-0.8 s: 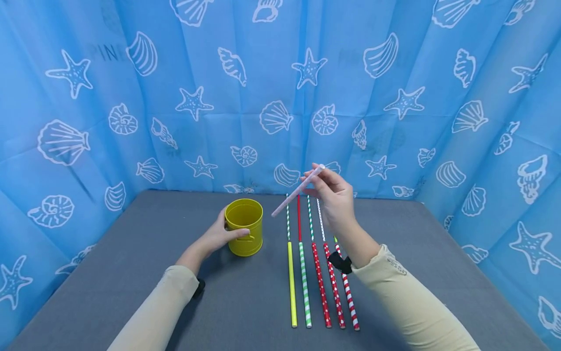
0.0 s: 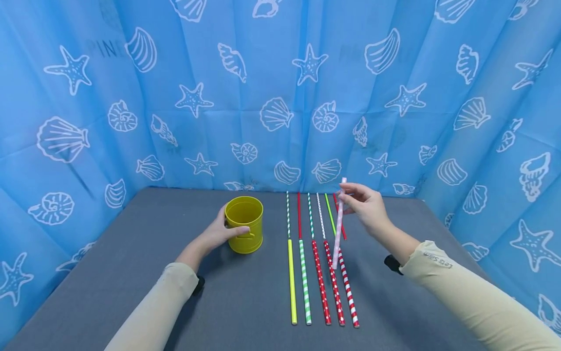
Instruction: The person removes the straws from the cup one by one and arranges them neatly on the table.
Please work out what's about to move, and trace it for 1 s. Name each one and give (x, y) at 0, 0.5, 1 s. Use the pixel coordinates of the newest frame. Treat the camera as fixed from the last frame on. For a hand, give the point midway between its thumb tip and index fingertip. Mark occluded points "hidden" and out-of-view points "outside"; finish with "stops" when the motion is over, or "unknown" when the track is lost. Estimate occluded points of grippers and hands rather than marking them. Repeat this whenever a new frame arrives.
pale pink patterned straw: (339, 224) (352, 258) (359, 277)
right hand: (344, 192) (350, 221) (349, 244)

